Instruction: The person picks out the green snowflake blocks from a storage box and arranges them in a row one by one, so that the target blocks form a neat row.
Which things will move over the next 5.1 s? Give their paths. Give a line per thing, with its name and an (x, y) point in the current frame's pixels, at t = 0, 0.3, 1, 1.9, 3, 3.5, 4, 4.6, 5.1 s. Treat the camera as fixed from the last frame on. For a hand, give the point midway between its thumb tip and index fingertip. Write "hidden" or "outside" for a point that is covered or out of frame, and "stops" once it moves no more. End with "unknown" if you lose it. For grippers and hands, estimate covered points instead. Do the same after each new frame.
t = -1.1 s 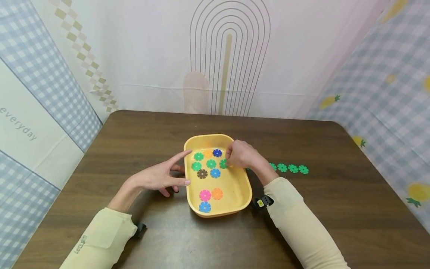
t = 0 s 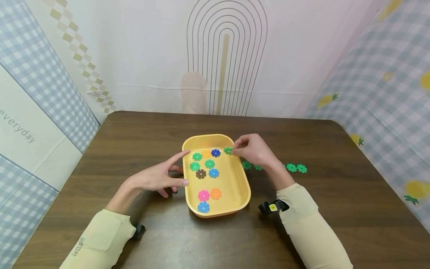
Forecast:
green snowflake block: (228, 151) (233, 147) (240, 148) (257, 151) (308, 159) (311, 162) (314, 165) (313, 168) (311, 168)
right hand: (234, 152) (238, 149) (244, 146) (260, 151) (310, 159) (313, 162) (316, 165) stops

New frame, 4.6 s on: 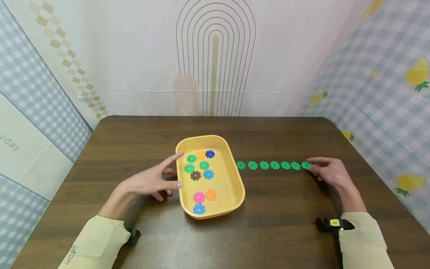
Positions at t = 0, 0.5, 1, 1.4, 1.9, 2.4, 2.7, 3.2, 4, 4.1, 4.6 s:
right hand: (309, 164) (309, 165) (301, 142) (260, 138) (220, 152) (205, 160) (205, 162) (206, 166) (200, 162) (200, 162) (205, 157)

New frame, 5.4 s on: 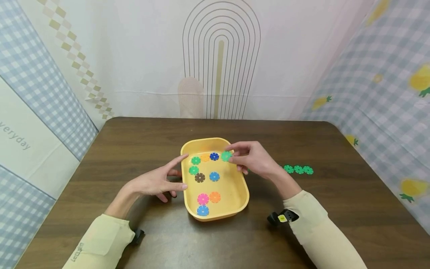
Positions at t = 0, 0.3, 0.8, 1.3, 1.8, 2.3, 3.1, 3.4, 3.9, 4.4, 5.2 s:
green snowflake block: (227, 156) (240, 155) (260, 155) (288, 153) (315, 159) (321, 164) (320, 170) stops
right hand: (228, 156) (241, 155) (262, 154) (290, 152) (316, 159) (322, 164) (321, 169) (322, 169) (322, 165) (304, 143) (236, 144)

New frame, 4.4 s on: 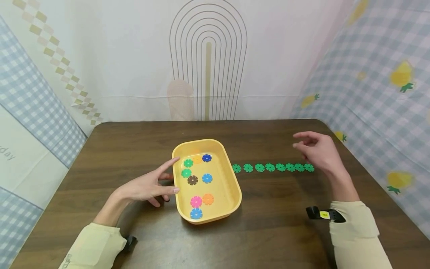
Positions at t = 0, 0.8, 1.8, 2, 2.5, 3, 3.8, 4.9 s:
right hand: (294, 141) (228, 145) (191, 166) (191, 168) (190, 170) (188, 171) (189, 174) (191, 167)

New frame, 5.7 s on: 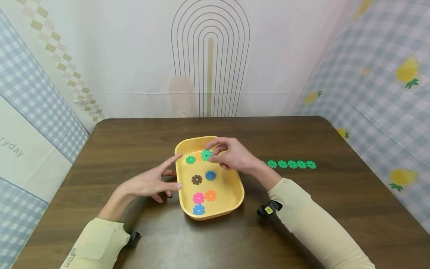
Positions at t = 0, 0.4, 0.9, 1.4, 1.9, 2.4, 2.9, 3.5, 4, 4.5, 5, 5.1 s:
green snowflake block: (207, 155) (225, 152) (255, 151) (290, 150) (309, 154) (321, 157) (322, 162) stops
right hand: (209, 155) (227, 153) (258, 153) (293, 150) (310, 154) (321, 157) (324, 163) (327, 158) (296, 127) (237, 137) (207, 151) (203, 153)

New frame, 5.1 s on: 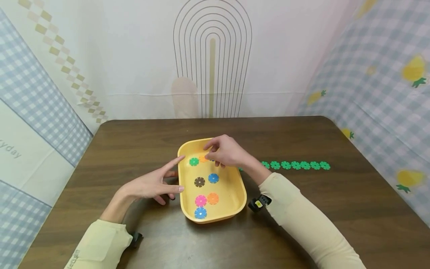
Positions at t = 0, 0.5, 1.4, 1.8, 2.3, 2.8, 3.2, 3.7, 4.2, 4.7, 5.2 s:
green snowflake block: (194, 161) (194, 161) (195, 164) (195, 166) (195, 168) (193, 165) (198, 162) (216, 155) (242, 152) (281, 144) (315, 149)
right hand: (206, 154) (200, 159) (197, 163) (198, 166) (199, 166) (198, 162) (202, 161) (219, 154) (245, 152) (283, 143) (317, 148)

